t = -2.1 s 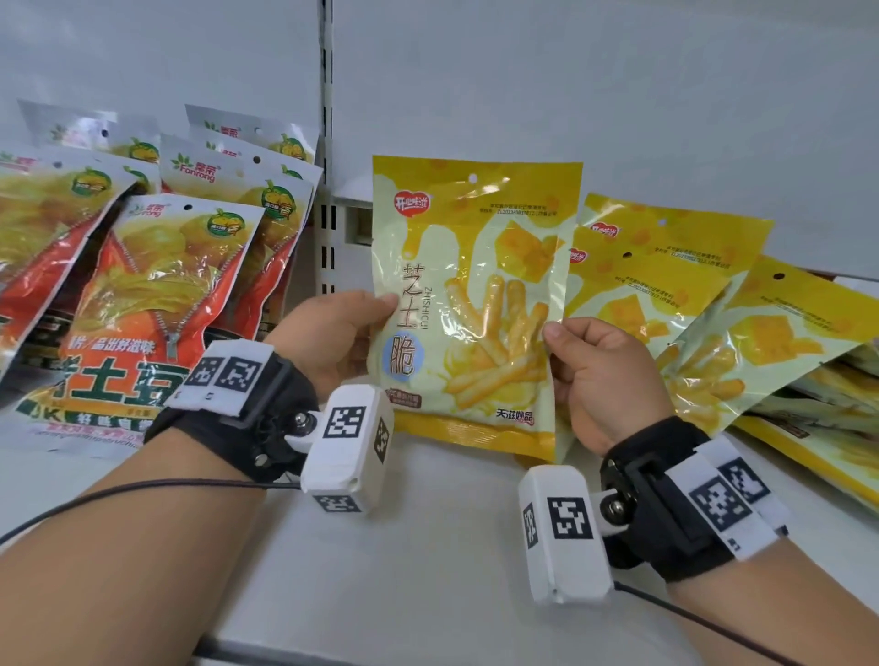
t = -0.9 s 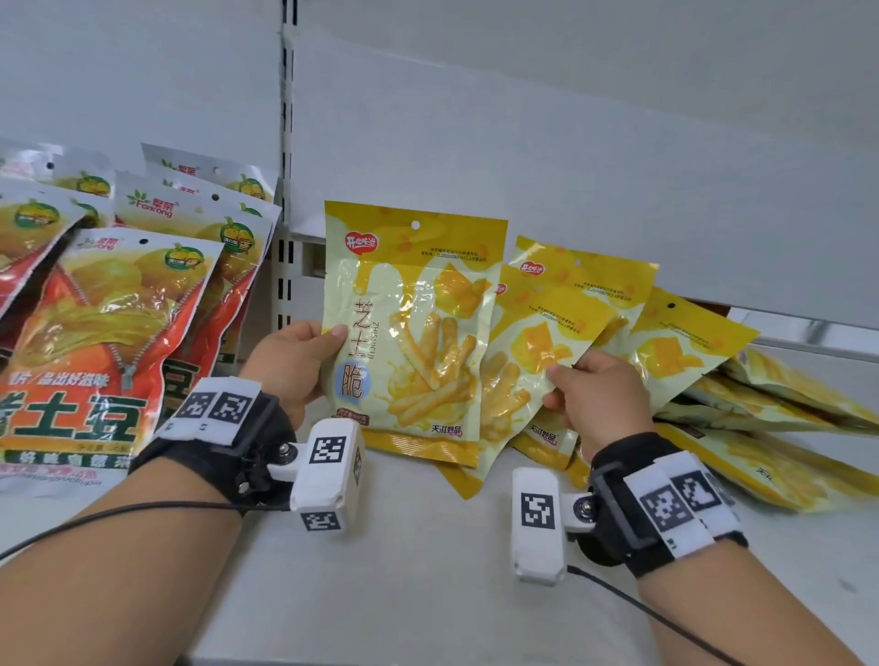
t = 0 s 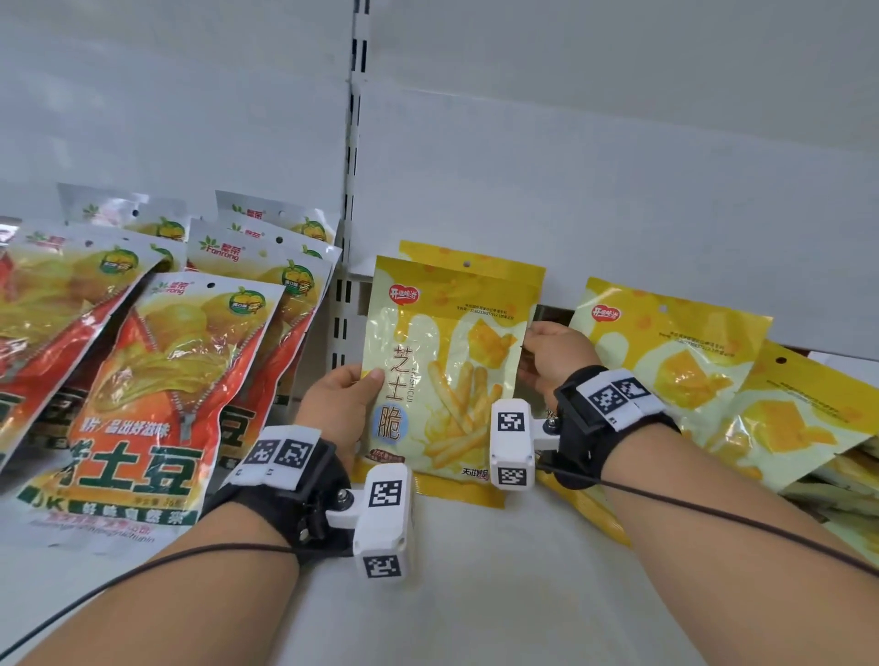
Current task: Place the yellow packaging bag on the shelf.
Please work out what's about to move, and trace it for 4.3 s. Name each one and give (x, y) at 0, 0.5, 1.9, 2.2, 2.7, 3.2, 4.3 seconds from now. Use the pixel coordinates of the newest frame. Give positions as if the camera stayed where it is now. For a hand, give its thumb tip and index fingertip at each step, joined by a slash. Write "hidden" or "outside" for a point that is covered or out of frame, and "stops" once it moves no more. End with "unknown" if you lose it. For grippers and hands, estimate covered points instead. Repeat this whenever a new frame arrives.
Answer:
yellow cheese snack bag: (442, 378) (444, 383) (438, 295) stops
yellow cheese snack bag: (666, 357) (666, 357) (656, 415) (627, 390) (467, 390) (416, 431) (384, 394)
yellow cheese snack bag: (786, 419) (786, 419) (763, 415) (762, 387) (549, 363) (498, 384) (440, 338)
left hand: (378, 369)/(386, 381) (371, 357)/(353, 342) (653, 427)/(573, 376) (612, 413)/(571, 375) (467, 434)/(399, 370) (426, 446)/(341, 391) (752, 391)/(723, 366)
right hand: (519, 333)/(507, 324) (525, 333)/(528, 333) (757, 448)/(740, 458) (780, 417)/(773, 425) (541, 401)/(536, 405) (498, 434)/(488, 435) (868, 496)/(867, 500)

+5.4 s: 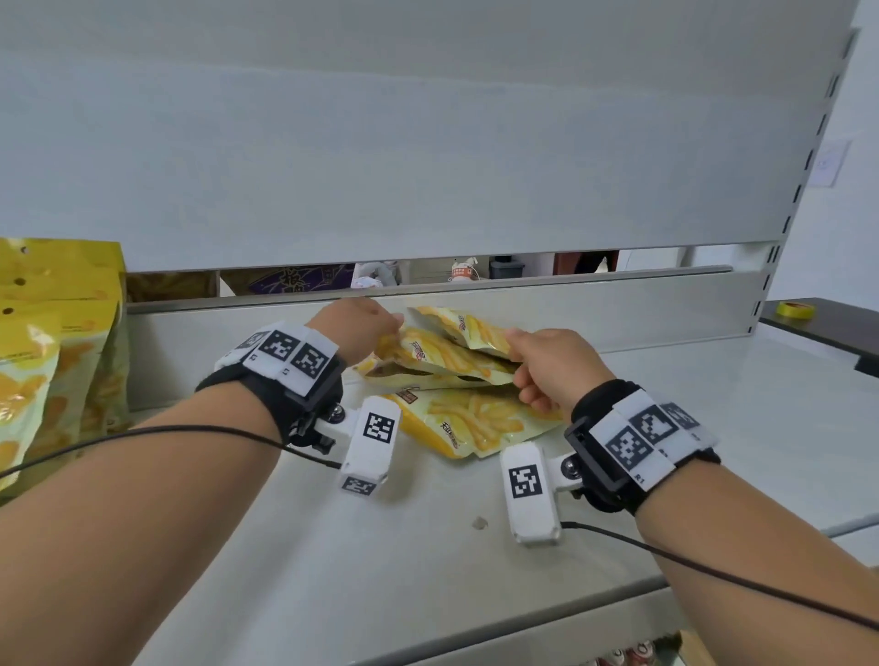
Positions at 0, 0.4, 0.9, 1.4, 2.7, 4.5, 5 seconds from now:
yellow cheese snack bag: (470, 332) (482, 332) (521, 303) (402, 220) (266, 358) (228, 266) (228, 266)
yellow cheese snack bag: (437, 356) (444, 365) (447, 379) (294, 320) (232, 249) stops
yellow cheese snack bag: (419, 383) (419, 383) (419, 383) (419, 383) (419, 383) (488, 367) (492, 341)
yellow cheese snack bag: (470, 419) (470, 419) (470, 419) (470, 419) (470, 419) (553, 395) (571, 344)
left hand: (402, 314)/(392, 332) (426, 352)/(402, 315) (427, 311)/(414, 326) (240, 320)/(228, 326) (197, 347)/(191, 371) (456, 403)/(423, 348) (480, 401)/(422, 342)
right hand: (508, 326)/(506, 357) (519, 340)/(522, 352) (543, 324)/(541, 307) (440, 258)/(432, 237) (334, 364)/(296, 346) (571, 394)/(568, 385) (572, 339)/(564, 327)

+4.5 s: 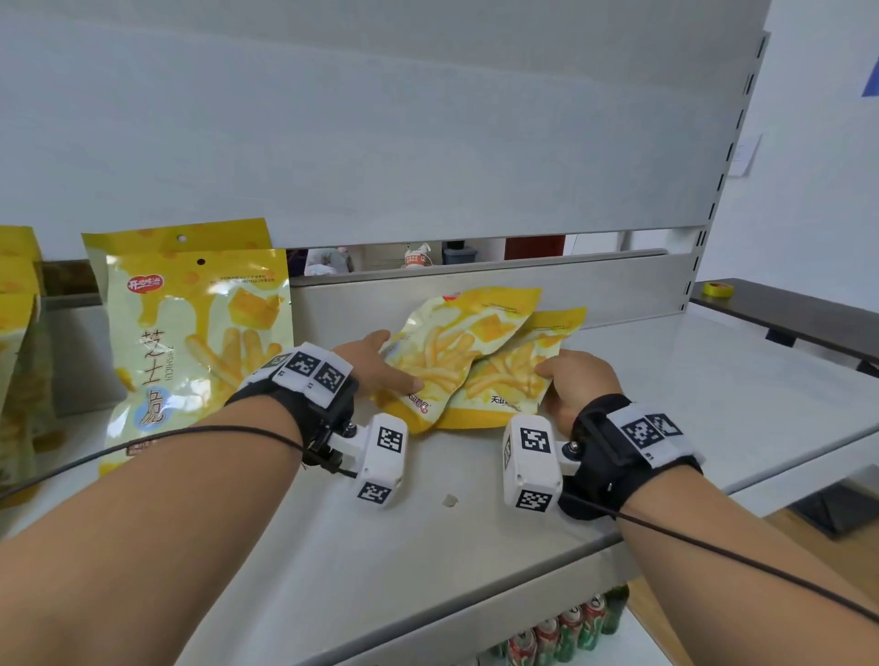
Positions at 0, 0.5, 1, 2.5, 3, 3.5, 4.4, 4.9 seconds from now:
yellow cheese snack bag: (450, 350) (461, 323) (317, 344) (166, 391) (172, 379) (150, 398) stops
yellow cheese snack bag: (515, 373) (527, 324) (363, 210) (286, 368) (286, 353) (167, 282) stops
left hand: (421, 387)/(385, 334) (447, 382)/(384, 328) (285, 370)/(162, 310) (157, 419)/(42, 409) (176, 433)/(33, 393) (31, 398)/outside outside outside
right hand: (530, 372)/(527, 364) (530, 319)/(522, 308) (351, 333)/(376, 311) (213, 369)/(262, 323) (235, 454)/(267, 332) (84, 368)/(122, 314) outside outside

